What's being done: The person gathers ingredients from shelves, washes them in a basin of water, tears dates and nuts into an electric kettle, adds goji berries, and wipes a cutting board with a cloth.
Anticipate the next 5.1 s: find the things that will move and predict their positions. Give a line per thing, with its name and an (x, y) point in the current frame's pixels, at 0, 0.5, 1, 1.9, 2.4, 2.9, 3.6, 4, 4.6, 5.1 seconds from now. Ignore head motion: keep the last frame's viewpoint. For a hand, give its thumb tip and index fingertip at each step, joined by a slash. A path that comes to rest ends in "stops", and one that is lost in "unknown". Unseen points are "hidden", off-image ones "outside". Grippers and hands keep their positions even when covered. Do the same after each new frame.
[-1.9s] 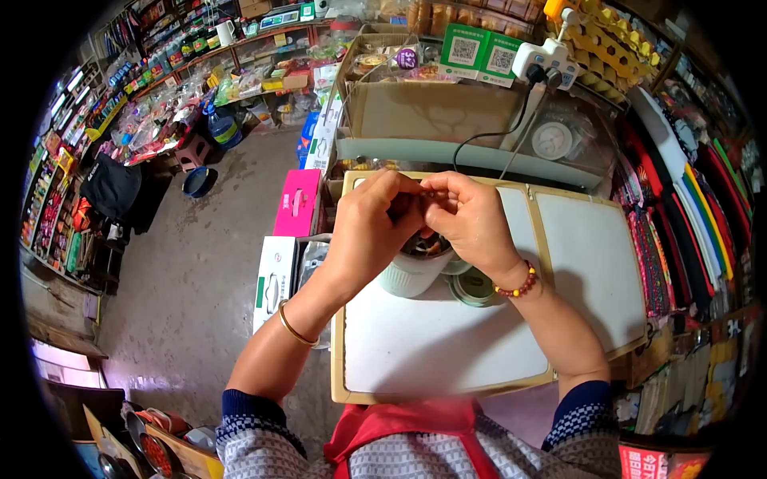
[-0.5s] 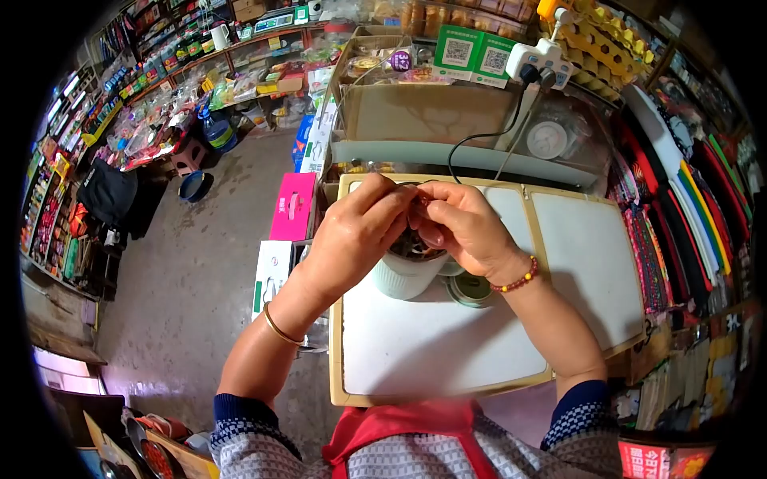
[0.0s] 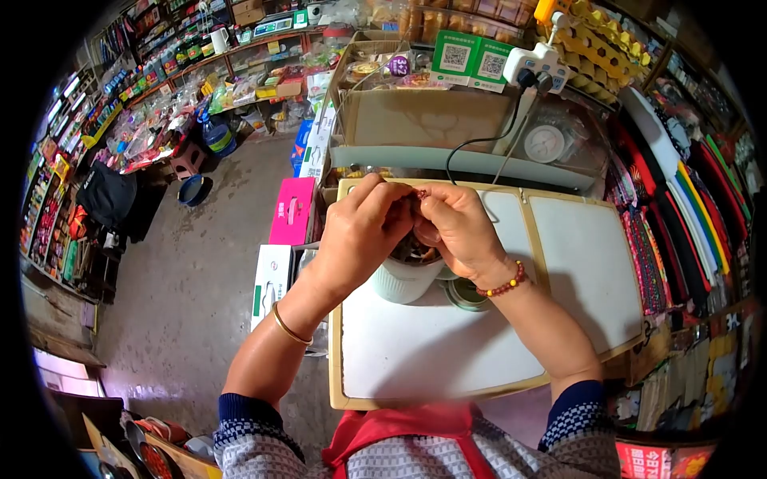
dried red date: hidden hidden hidden (414, 211) (408, 220) (423, 214) (420, 207) (418, 210) (398, 203) (410, 211)
left hand: (406, 209)/(407, 192) (405, 198)/(399, 187) (411, 206)/(395, 208) (409, 231)/(408, 192) (405, 233)/(401, 223) (403, 215)/(413, 212) (417, 215)/(414, 205) (414, 213)/(413, 203) (391, 200)/(400, 199) (404, 216)/(406, 203)
right hand: (419, 199)/(406, 206) (416, 203)/(403, 209) (539, 436)/(485, 449) (418, 219)/(417, 202) (420, 225)/(418, 212) (429, 212)/(427, 200) (425, 213)/(422, 197) (427, 207)/(422, 196) (422, 205)/(414, 184) (416, 217)/(412, 214)

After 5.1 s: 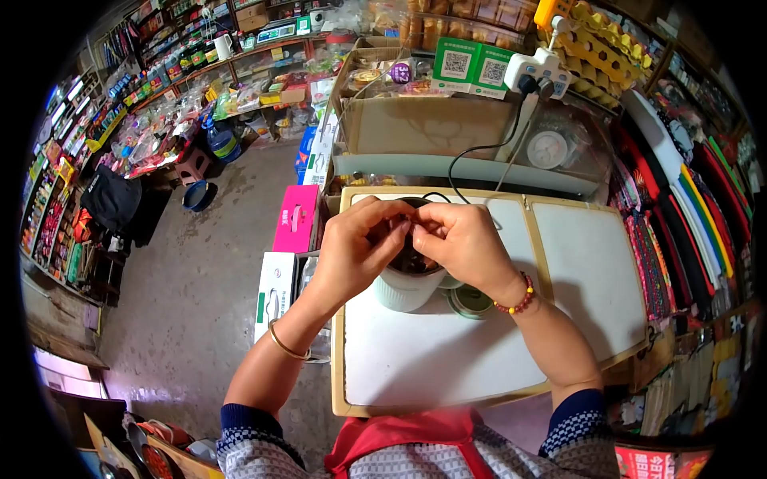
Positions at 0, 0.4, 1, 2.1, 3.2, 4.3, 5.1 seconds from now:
dried red date: hidden hidden hidden hidden (378, 230) (410, 231) (407, 219)
left hand: (404, 228)/(406, 215) (405, 215)/(402, 211) (402, 209)/(404, 208) (437, 389)/(432, 374) (345, 183)/(391, 188) (409, 243)/(406, 214) (397, 224)/(393, 214)
right hand: (416, 228)/(413, 225) (414, 227)/(406, 228) (419, 216)/(413, 208) (481, 405)/(462, 391) (418, 242)/(411, 220) (421, 229)/(412, 219) (410, 220)/(403, 218)

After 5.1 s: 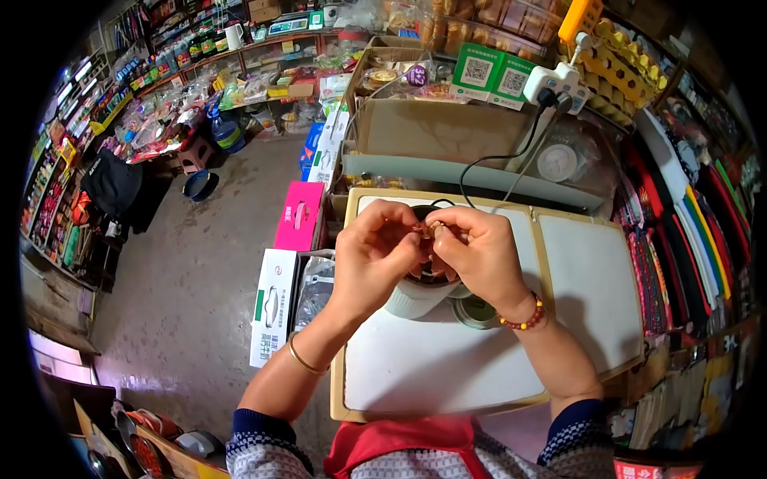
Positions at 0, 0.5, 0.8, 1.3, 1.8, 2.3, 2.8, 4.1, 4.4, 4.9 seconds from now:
dried red date: (429, 231) (430, 228) (433, 227) (426, 237) (416, 229) (413, 223) (423, 240) (431, 240) (430, 237) (428, 228)
left hand: (419, 235)/(415, 225) (420, 237)/(417, 226) (416, 233)/(416, 222) (416, 231)/(419, 232) (403, 222)/(409, 220) (405, 223)/(404, 215) (419, 240)/(419, 234) (422, 246)/(422, 229) (424, 241)/(422, 228) (413, 220)/(414, 215)
right hand: (432, 232)/(425, 229) (431, 233)/(430, 229) (432, 231)/(429, 224) (425, 242)/(415, 240) (438, 238)/(427, 212) (430, 238)/(421, 220) (429, 244)/(427, 241) (434, 245)/(424, 237) (428, 239)/(420, 239) (446, 234)/(437, 235)

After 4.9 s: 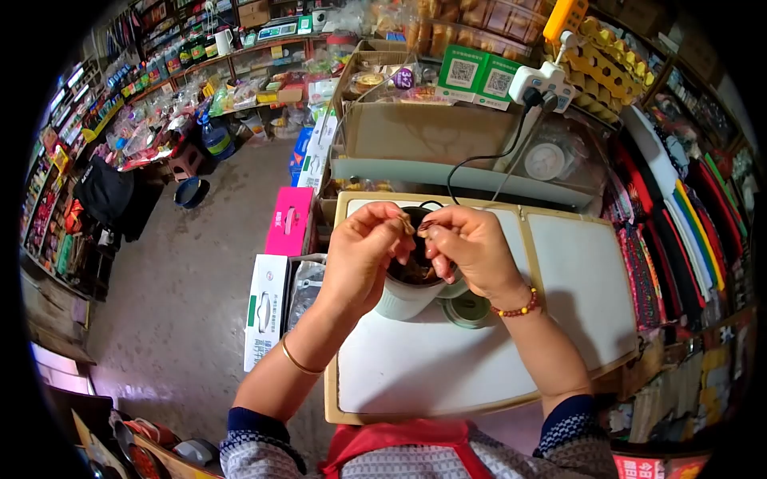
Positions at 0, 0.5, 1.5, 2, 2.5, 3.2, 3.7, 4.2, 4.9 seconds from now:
clear plastic jar of goji berries: hidden hidden hidden hidden hidden hidden outside outside (213, 422)
clear plastic jar lid: hidden hidden hidden hidden hidden hidden hidden outside (214, 416)
left hand: (399, 220)/(399, 216) (389, 240)/(390, 235) outside outside outside outside outside outside (248, 377)/(269, 400)
right hand: (431, 233)/(422, 235) outside (108, 463)/(104, 461) unknown

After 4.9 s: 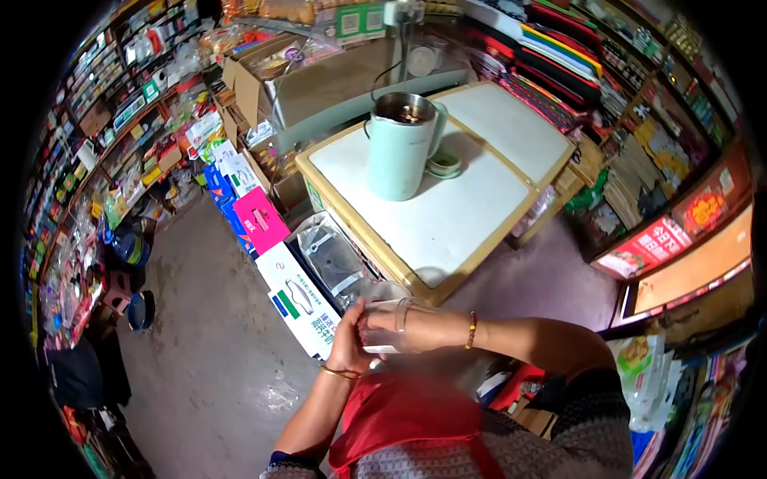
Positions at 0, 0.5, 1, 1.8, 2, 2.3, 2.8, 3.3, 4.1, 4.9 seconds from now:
mint green kettle lid: (443, 164) (443, 164) (443, 164) (443, 164) (443, 164) (443, 164) (443, 164) (443, 164) (448, 160) (406, 92)
clear plastic jar of goji berries: (383, 327) (372, 277) (403, 215) (392, 182) (396, 187) (409, 193) (427, 201) (423, 199) (451, 197) (451, 197)
clear plastic jar lid: (386, 298) (360, 253) (395, 186) (383, 148) (389, 146) (402, 144) (456, 126) (450, 176) (453, 195) (453, 195)
left hand: (356, 300)/(387, 308) (336, 261)/(363, 265) (369, 199)/(388, 205) (342, 173)/(378, 163) (343, 182)/(377, 159) (369, 176)/(396, 162) (386, 183)/(413, 174) (416, 195)/(405, 188) (376, 164)/(357, 147) (390, 109)/(371, 89)
right hand: (386, 344)/(366, 329) (362, 300)/(353, 296) (414, 226)/(406, 228) (409, 101)/(400, 102) (411, 95)/(399, 95) (420, 92)/(409, 82) (472, 131)/(427, 108) (453, 185)/(439, 157) (458, 149)/(460, 155) (407, 62)/(403, 63)

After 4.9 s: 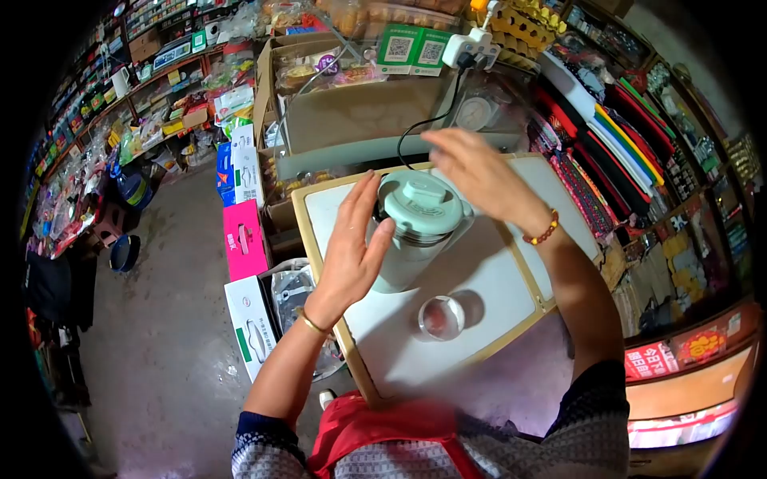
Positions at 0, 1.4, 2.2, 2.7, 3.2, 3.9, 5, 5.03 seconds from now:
mint green electric kettle: (410, 242) (410, 242) (383, 206) (363, 187) stops
mint green kettle lid: (421, 202) (441, 210) (396, 175) (370, 152) stops
clear plastic jar of goji berries: (441, 317) (441, 317) (441, 317) (441, 317) (441, 317) (441, 317) (254, 400) (233, 412)
clear plastic jar lid: (442, 317) (442, 317) (442, 317) (442, 317) (442, 317) (442, 317) (251, 402) (230, 414)
left hand: (389, 223)/(375, 180) (442, 210)/(445, 192) (373, 184)/(355, 159) (350, 158)/(337, 142) (265, 231)/(264, 217) (369, 249)/(332, 217) (247, 439)/(213, 414) (237, 448)/(202, 424)
right hand: (439, 154)/(435, 147) (487, 203)/(464, 194) (444, 159)/(442, 176) (459, 86)/(465, 74) (452, 59)/(465, 43) (465, 270)/(471, 247) (270, 425)/(230, 376) (252, 436)/(209, 392)

